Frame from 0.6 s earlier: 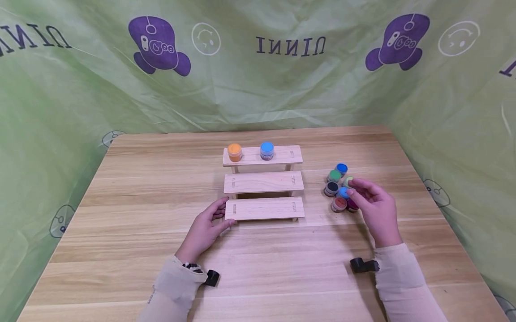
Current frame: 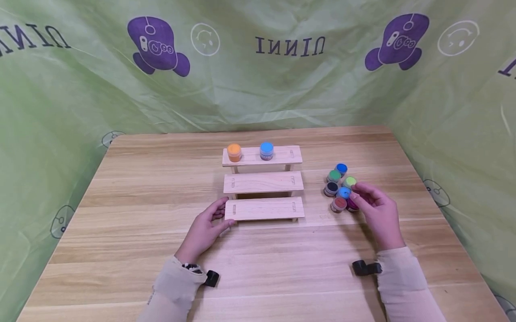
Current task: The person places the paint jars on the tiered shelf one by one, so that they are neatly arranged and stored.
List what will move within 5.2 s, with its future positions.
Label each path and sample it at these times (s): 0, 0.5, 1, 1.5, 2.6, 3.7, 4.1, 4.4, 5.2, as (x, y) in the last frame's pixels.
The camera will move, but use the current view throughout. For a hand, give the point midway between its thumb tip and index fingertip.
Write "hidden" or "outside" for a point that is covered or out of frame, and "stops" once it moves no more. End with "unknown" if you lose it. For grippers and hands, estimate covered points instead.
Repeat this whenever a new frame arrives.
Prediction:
purple paint jar: (352, 206) (352, 206) (352, 206) (354, 204) (355, 203) (358, 200) (362, 198) (362, 196) (360, 184)
right hand: (354, 190) (356, 194) (357, 195) (356, 198) (355, 201) (360, 197) (362, 194) (363, 192) (361, 180)

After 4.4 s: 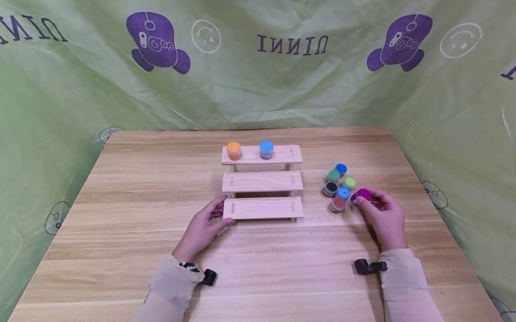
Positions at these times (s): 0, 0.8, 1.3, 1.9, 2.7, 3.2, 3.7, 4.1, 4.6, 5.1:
purple paint jar: (361, 197) (360, 185) (349, 179) (333, 176) (318, 168) (310, 162) (306, 158) (302, 155) (297, 151) (296, 150)
right hand: (362, 193) (361, 182) (350, 175) (333, 172) (316, 165) (307, 160) (304, 155) (298, 153) (294, 149) (294, 148)

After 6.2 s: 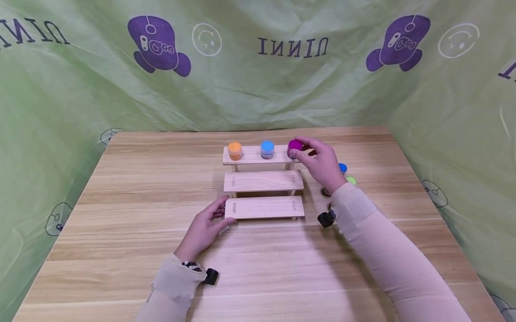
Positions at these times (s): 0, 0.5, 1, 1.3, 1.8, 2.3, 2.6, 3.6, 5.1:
right hand: (293, 145) (293, 145) (299, 150) (306, 154) (312, 158) (323, 161) (327, 163) (350, 171) (351, 180)

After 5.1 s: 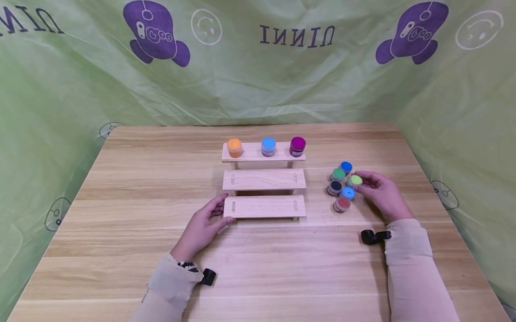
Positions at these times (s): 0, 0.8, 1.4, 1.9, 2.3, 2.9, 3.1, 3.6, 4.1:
lime green paint jar: (355, 182) (357, 179) (358, 177) (357, 175) (352, 174) (346, 174) (343, 174) (331, 175) (317, 178)
right hand: (356, 180) (358, 176) (360, 173) (358, 170) (354, 171) (347, 170) (345, 170) (331, 173) (317, 175)

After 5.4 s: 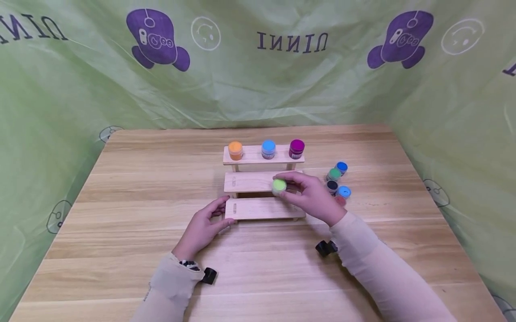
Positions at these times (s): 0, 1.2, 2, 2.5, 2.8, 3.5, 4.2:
lime green paint jar: (279, 187) (256, 184) (245, 181) (241, 180) stops
right hand: (276, 187) (254, 182) (243, 180) (238, 179) (236, 178) (237, 177) (249, 178)

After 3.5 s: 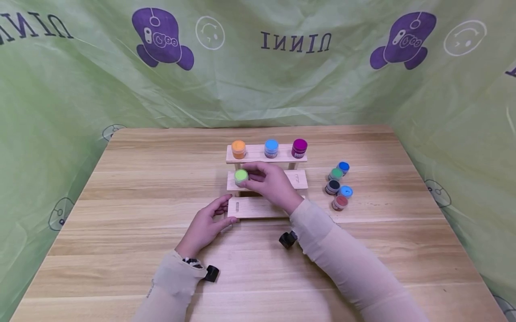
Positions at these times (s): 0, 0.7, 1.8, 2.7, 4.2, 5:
right hand: (240, 176) (252, 177) (281, 181) (301, 176) (339, 160) (346, 158)

